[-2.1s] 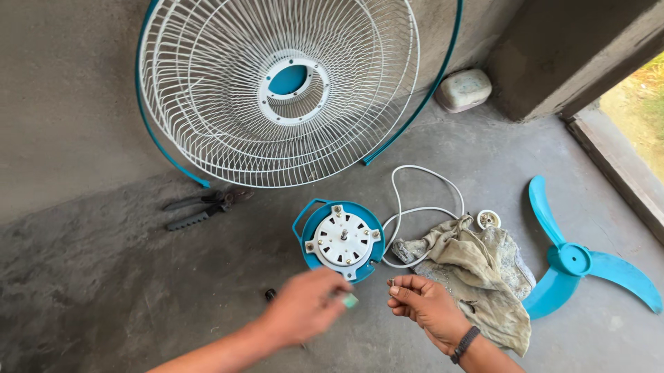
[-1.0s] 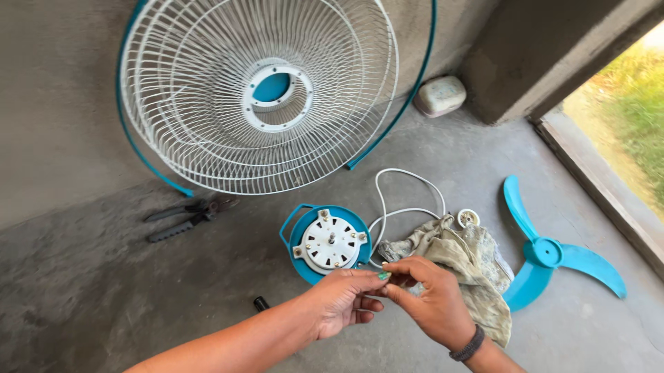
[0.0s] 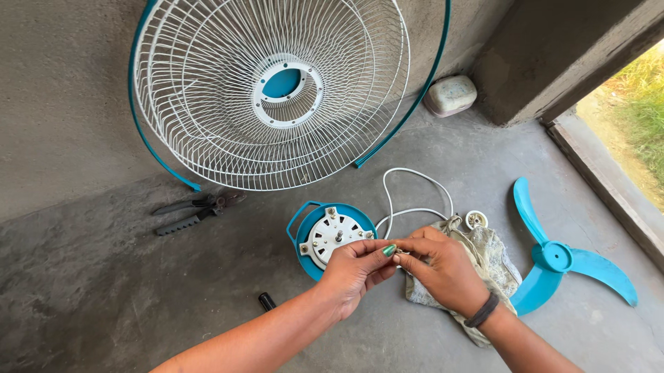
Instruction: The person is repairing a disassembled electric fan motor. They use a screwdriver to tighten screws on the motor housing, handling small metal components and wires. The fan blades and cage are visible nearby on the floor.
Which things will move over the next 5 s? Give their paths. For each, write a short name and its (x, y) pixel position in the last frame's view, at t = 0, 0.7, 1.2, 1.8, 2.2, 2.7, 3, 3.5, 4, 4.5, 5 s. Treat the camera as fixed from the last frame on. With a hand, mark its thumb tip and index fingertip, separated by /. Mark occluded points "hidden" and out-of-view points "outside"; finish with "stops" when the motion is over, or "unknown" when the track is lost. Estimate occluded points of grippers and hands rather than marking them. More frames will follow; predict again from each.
small metal bolt: (397, 252) (394, 253) (393, 258) (391, 262) (386, 263) (360, 310) (356, 302) hidden hidden hidden hidden
left hand: (387, 248)/(392, 246) (387, 250)/(395, 252) (386, 255)/(392, 257) (383, 254)/(388, 253) (377, 261)/(382, 266) (358, 305)/(358, 294) (355, 302)/(349, 287) (332, 281)/(329, 286) (333, 273)/(333, 266) stops
right hand: (399, 258)/(390, 242) (401, 257)/(396, 247) (396, 264)/(395, 251) (400, 262)/(397, 271) (403, 271)/(403, 261) (368, 308)/(366, 302) (362, 304)/(359, 301) (357, 279)/(352, 276) (357, 277)/(353, 274) (351, 276)/(351, 268) (359, 276)/(365, 264)

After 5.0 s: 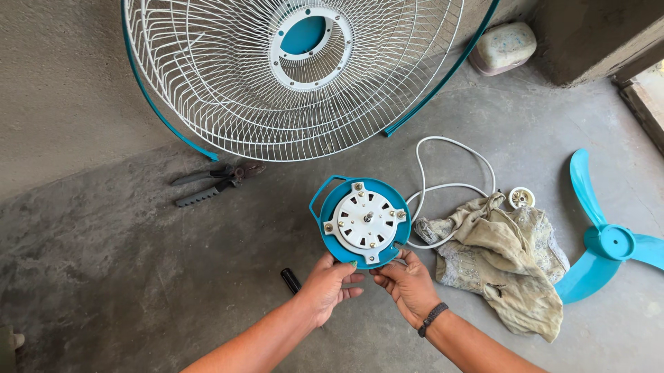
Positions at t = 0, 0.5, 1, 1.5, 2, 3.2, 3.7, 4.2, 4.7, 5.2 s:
fan motor in blue housing: (366, 222) (363, 224) (362, 223) (363, 224) (361, 218) (334, 231) (331, 229) (331, 230) (342, 224) (342, 223)
left hand: (354, 264)/(354, 255) (352, 266)/(353, 253) (353, 267)/(353, 254) (351, 265)/(351, 250) (349, 252)/(361, 255) (350, 260)/(364, 257) (341, 262)/(359, 258) (333, 266)/(354, 259) (340, 261)/(351, 260) (342, 258)/(355, 256)
right hand: (382, 265)/(390, 251) (381, 260)/(393, 253) (381, 262)/(401, 256) (379, 262)/(388, 253) (373, 258)/(387, 250) (328, 227)/(324, 222) (331, 230)/(326, 223) (330, 233)/(324, 225) (368, 254)/(370, 243) (360, 258)/(361, 252)

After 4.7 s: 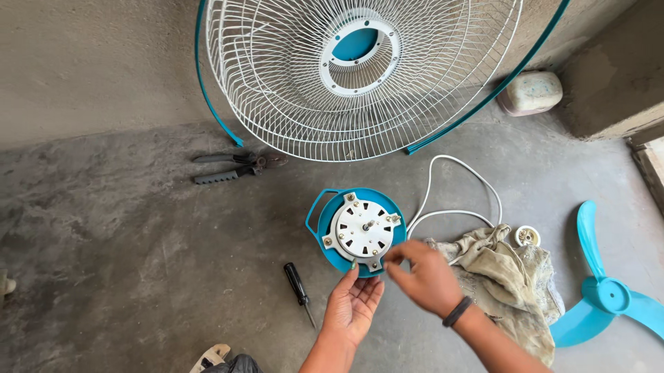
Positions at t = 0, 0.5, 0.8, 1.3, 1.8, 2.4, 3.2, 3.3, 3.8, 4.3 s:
fan motor in blue housing: (362, 231) (362, 229) (361, 230) (362, 232) (363, 231) (363, 234) (345, 202) (341, 205) (350, 256) (362, 269)
small metal bolt: hidden hidden hidden hidden hidden hidden hidden hidden (354, 249) (369, 269)
left hand: (354, 267)/(363, 269) (356, 265)/(368, 264) (357, 267)/(370, 268) (360, 276)/(347, 286) (375, 277)/(377, 262) (384, 242)/(374, 194) (342, 186)/(328, 172) (329, 190)/(319, 180) (316, 241)/(324, 238) (337, 257)/(342, 245)
right hand: (388, 264)/(390, 253) (379, 267)/(381, 261) (377, 268)/(380, 261) (404, 274)/(400, 271) (392, 267)/(378, 274) (377, 266)/(373, 279) (367, 226)/(356, 220) (355, 228)/(350, 219) (358, 256)/(358, 246) (373, 282)/(374, 267)

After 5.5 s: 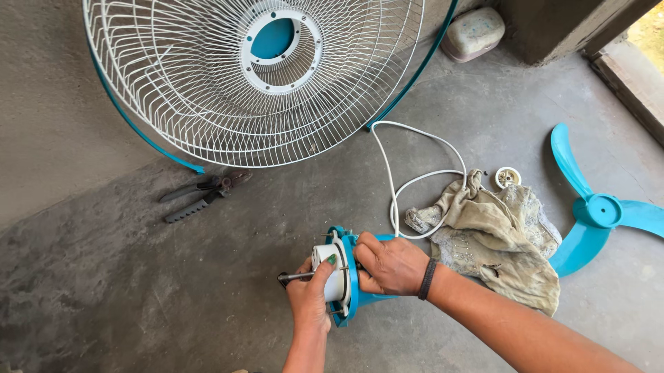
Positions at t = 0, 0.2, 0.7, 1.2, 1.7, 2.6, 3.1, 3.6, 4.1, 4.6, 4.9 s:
fan motor in blue housing: (348, 273) (346, 274) (338, 261) (360, 254) (368, 246) (369, 233) (367, 228) stops
left hand: (330, 262)/(328, 254) (331, 262)/(326, 254) (343, 258)/(303, 248) (391, 259)/(333, 232) (404, 254)/(353, 222) (399, 252)/(367, 200) (375, 264)/(364, 197) (353, 270)/(358, 226) (353, 267)/(362, 234) (355, 268)/(364, 235) (357, 264)/(355, 240)
right hand: (358, 273)/(365, 256) (357, 271)/(364, 256) (354, 262)/(369, 248) (398, 268)/(400, 262) (408, 262)/(403, 260) (392, 269)/(398, 259) (390, 264)/(395, 240) (392, 262)/(396, 255) (414, 267)/(407, 259) (417, 279)/(413, 266) (412, 276)/(414, 267)

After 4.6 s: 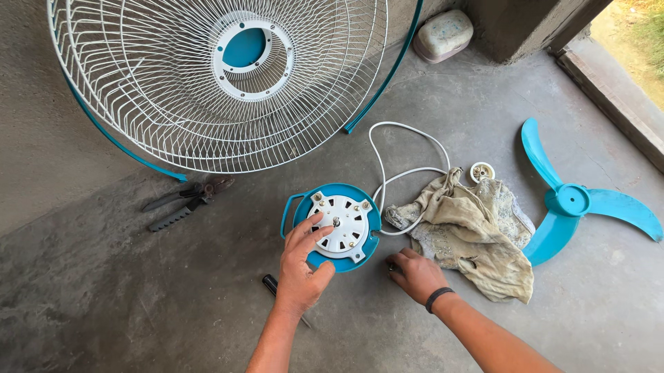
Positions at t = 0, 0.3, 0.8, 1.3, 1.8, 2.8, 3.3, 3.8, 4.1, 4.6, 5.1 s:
small metal nut: hidden hidden hidden hidden (409, 275) hidden hidden (377, 247) (384, 248) (394, 251) (390, 246)
left hand: (326, 264)/(333, 232) (325, 259)/(322, 236) (390, 279)/(377, 292) (400, 286)/(396, 303) (363, 280)/(371, 288) (356, 262)/(360, 262) (356, 260)/(362, 258) (356, 258)/(358, 253) (351, 260)/(361, 255) (328, 257)/(359, 251) (345, 255)/(354, 252)
right hand: (392, 274)/(389, 261) (387, 271)/(389, 263) (390, 299)/(391, 291) (397, 302)/(400, 292) (416, 271)/(417, 267) (398, 272)/(394, 270) (397, 264)/(395, 264) (378, 248)/(379, 244) (387, 247)/(379, 241) (393, 248)/(383, 239) (396, 241)/(385, 237)

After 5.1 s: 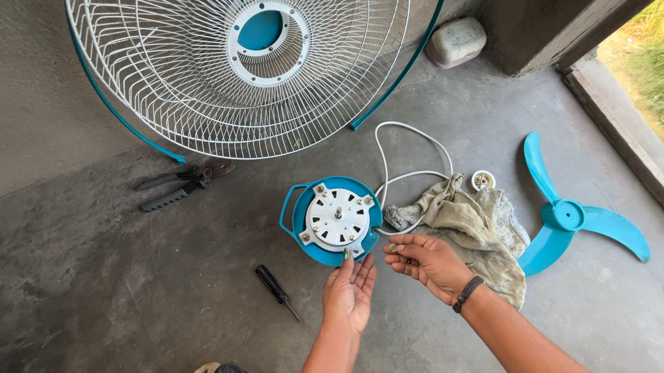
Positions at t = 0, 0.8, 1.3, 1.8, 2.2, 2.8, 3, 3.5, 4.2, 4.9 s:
small metal nut: (393, 249) (366, 243) (365, 243) (360, 246) (357, 247) (358, 245) (361, 246) hidden hidden (361, 245)
left hand: (348, 254)/(357, 252) (354, 254)/(365, 249) (356, 256)/(366, 251) (350, 256)/(358, 252) (350, 255)/(360, 253) (337, 248)/(357, 249) (335, 249)/(355, 247) (341, 252)/(357, 247) (339, 253)/(359, 246) (351, 248)/(361, 247)
right hand: (403, 244)/(390, 239) (371, 240)/(370, 234) (369, 240)/(369, 232) (366, 241)/(366, 229) (359, 252)/(361, 245) (352, 252)/(365, 244) (353, 252)/(368, 250) (358, 248)/(371, 248) (358, 246)/(373, 240) (377, 255)/(378, 262)

